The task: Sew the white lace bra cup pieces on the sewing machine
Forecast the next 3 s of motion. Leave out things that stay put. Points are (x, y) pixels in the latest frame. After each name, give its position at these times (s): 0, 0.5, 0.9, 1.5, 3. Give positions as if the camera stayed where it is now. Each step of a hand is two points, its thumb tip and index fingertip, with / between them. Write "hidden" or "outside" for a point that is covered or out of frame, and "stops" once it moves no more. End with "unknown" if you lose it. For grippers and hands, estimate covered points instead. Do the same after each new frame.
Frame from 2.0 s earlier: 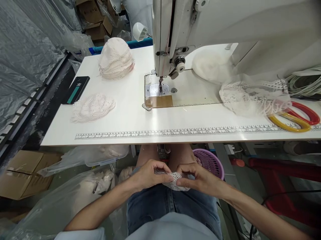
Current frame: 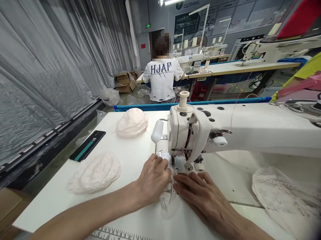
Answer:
white lace bra cup piece: (168, 193) (163, 172) (162, 173) (163, 169) outside
left hand: (168, 174)/(168, 176) (170, 174)/(164, 170) (166, 169)/(168, 168) (169, 172)/(172, 175) unknown
right hand: (185, 188)/(173, 187) (180, 191)/(170, 178) (179, 192)/(170, 178) (180, 192)/(173, 183) unknown

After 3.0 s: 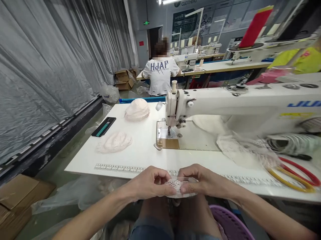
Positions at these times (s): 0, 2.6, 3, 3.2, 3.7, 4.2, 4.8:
white lace bra cup piece: (178, 187) (236, 239) outside outside (191, 239) (179, 226) (177, 231)
right hand: (181, 191)/(183, 193) (229, 212)/(225, 212) (198, 221)/(201, 224) (198, 217)/(204, 223) (193, 221)/(201, 225) (183, 217)/(187, 224) outside/(173, 218)

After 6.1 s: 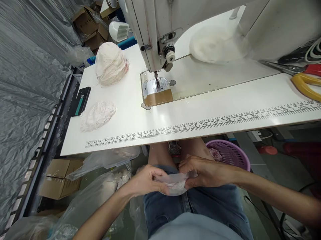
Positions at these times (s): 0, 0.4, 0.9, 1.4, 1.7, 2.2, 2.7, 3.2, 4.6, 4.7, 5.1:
white lace bra cup piece: (175, 183) (177, 183) (177, 181) (173, 175) (174, 175) (177, 182) (182, 178) (179, 181) stops
left hand: (175, 191)/(174, 187) (178, 186)/(177, 184) (167, 183)/(166, 183) (163, 179)/(161, 180) (166, 183)/(162, 186) (170, 189)/(169, 191) (174, 187)/(176, 185) (176, 186)/(179, 183) (178, 192)/(176, 190) (179, 192)/(177, 189) (176, 191)/(174, 188)

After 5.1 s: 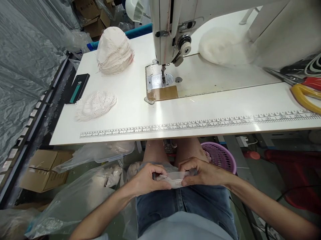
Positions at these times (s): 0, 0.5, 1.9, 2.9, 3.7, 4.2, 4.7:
white lace bra cup piece: (175, 179) (170, 180) (172, 181) (170, 179) (174, 182) (174, 180) (157, 173)
left hand: (173, 187)/(170, 184) (169, 187)/(169, 181) (171, 182)/(170, 183) (171, 178)/(168, 179) (173, 187)/(170, 185) (170, 184)/(166, 184) (161, 161)/(152, 164)
right hand: (183, 186)/(185, 186) (177, 184)/(182, 186) (177, 184)/(182, 187) (180, 187)/(184, 187) (187, 187)/(187, 188) (187, 182)/(186, 185) (162, 172)/(160, 156)

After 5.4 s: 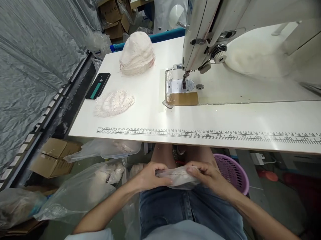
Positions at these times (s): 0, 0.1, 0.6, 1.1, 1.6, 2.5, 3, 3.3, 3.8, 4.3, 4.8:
white lace bra cup piece: (179, 178) (179, 178) (179, 184) (179, 184) (176, 182) (180, 183) (183, 184) stops
left hand: (175, 182)/(171, 177) (175, 179)/(171, 182) (177, 189)/(176, 189) (172, 193)/(173, 192) (170, 188)/(173, 184) (176, 190)/(176, 188) (178, 192)/(176, 189) (177, 192)/(176, 189) (181, 187)/(176, 188) (184, 192)/(180, 188) (182, 189)/(181, 188)
right hand: (185, 168)/(183, 176) (188, 168)/(186, 178) (187, 191)/(184, 190) (190, 188)/(188, 188) (185, 183)/(182, 185) (187, 190)/(186, 187) (189, 192)/(186, 187) (187, 187)/(187, 188) (187, 190)/(186, 187) (186, 189)/(190, 191) (191, 185)/(193, 178)

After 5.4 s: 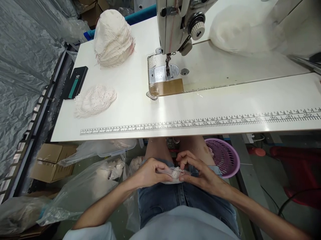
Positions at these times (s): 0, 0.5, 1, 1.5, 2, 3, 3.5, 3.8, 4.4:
left hand: (174, 179)/(173, 179) (175, 178)/(173, 179) (173, 177)/(172, 177) (174, 182)/(171, 182) (176, 184)/(172, 184) (177, 183)/(176, 183) (169, 186)/(172, 183) (167, 184)/(170, 182) (173, 186)/(174, 181)
right hand: (180, 176)/(182, 171) (179, 172)/(181, 174) (177, 170)/(181, 169) (179, 178)/(179, 179) (177, 183)/(179, 181) (181, 184)/(181, 183) (189, 175)/(189, 177) (189, 176)/(190, 177) (180, 181)/(180, 182)

